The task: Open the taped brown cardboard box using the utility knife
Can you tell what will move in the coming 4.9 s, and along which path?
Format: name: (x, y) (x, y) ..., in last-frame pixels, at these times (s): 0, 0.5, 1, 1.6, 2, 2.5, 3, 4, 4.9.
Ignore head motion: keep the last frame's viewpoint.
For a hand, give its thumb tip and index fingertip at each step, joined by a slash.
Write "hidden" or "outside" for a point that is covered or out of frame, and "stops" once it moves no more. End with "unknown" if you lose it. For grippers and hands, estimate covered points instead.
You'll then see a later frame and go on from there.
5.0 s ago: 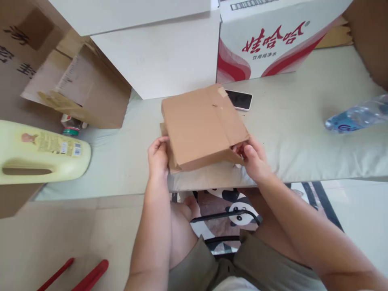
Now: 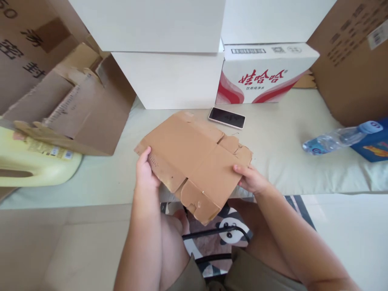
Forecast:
flattened brown cardboard box: (194, 163) (326, 98) (352, 31) hidden hidden hidden hidden hidden hidden
taped brown cardboard box: (70, 109) (70, 109) (70, 109) (70, 109) (84, 119) (195, 168) (207, 170) (196, 140) (178, 164)
white utility knife: hidden (233, 162) (233, 162) (233, 162) (233, 162) (233, 162) (233, 162) (233, 162) (223, 160)
right hand: (233, 167)/(230, 167) (325, 140)/(338, 142) (381, 90)/(386, 81) (102, 147)/(87, 129) (106, 136)/(101, 129) (216, 163)/(230, 145) (252, 169)/(233, 166) (230, 176)/(221, 149) (221, 163)/(217, 155)

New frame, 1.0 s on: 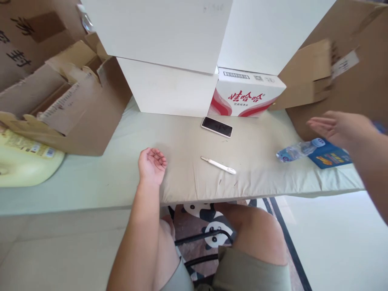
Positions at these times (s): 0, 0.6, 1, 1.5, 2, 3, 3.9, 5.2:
taped brown cardboard box: (61, 109) (61, 109) (76, 117) (190, 170) (200, 173) (190, 145) (171, 168) (175, 169)
left hand: (151, 147)/(155, 152) (134, 151)/(136, 157) (98, 171)/(101, 174) (100, 162)/(135, 154) (164, 152)/(162, 150) (177, 152)/(181, 161) (160, 153)/(157, 145) (158, 154)/(158, 147)
right hand: (322, 117)/(323, 112) (104, 146)/(88, 128) (103, 136)/(98, 129) (210, 165)/(222, 150) (239, 170)/(223, 169) (221, 176)/(214, 154) (212, 167)/(208, 159) (215, 162)/(210, 158)

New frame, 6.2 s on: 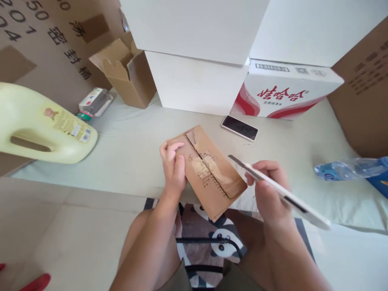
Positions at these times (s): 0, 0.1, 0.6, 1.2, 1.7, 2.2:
taped brown cardboard box: (209, 171) (206, 175) (206, 173) (207, 172) (190, 165) (205, 164)
white utility knife: (279, 190) (255, 197) (243, 193) (266, 197) (235, 175) (235, 155)
left hand: (181, 155)/(183, 146) (183, 157)/(186, 148) (184, 158)/(188, 150) (184, 156)/(187, 149) (158, 149)/(159, 145) (172, 147)/(178, 144)
right hand: (258, 180)/(251, 170) (232, 189)/(228, 177) (222, 183)/(217, 176) (241, 185)/(232, 189) (235, 171)/(231, 162) unknown

